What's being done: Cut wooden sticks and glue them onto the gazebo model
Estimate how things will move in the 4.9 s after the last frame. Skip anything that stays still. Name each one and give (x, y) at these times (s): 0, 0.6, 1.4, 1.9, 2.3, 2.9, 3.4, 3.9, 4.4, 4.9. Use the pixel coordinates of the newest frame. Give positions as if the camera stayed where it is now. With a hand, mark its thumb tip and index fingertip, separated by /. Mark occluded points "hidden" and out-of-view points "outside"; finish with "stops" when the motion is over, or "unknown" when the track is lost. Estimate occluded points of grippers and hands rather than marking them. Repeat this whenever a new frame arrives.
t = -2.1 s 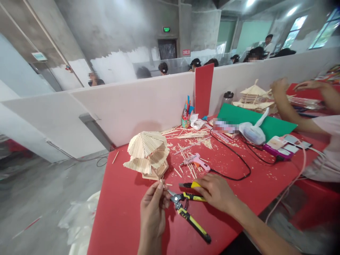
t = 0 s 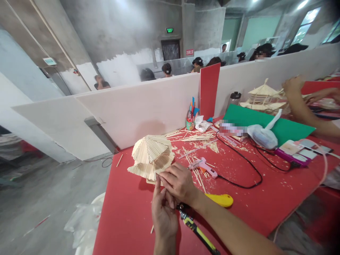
yellow utility knife: (216, 200) (216, 200) (216, 200) (216, 200) (216, 200) (216, 200) (216, 200) (216, 200) (209, 197) (213, 197)
short wooden stick piece: (157, 174) (158, 173) (157, 172) (157, 173) (157, 173) (158, 175) (170, 185) (173, 184) (178, 185) (174, 185)
left hand: (164, 187)/(159, 175) (163, 187)/(160, 174) (162, 187)/(160, 174) (163, 188)/(160, 174) (163, 188)/(160, 175) (163, 188)/(162, 179) (174, 188)/(173, 188) (176, 187)/(174, 184) (181, 188)/(177, 184) (177, 187)/(174, 185)
right hand: (162, 177)/(159, 177) (162, 176)/(159, 172) (161, 176)/(157, 171) (162, 175)/(158, 170) (161, 176)/(159, 170) (164, 179)/(158, 175) (180, 190)/(172, 188) (197, 225)/(194, 204) (210, 198)/(206, 191) outside/(190, 206)

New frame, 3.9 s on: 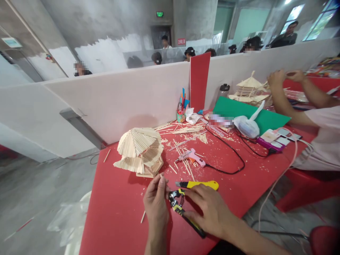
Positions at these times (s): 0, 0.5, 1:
right hand: (184, 212)/(183, 193) (198, 186)/(195, 180) (184, 242)/(179, 196)

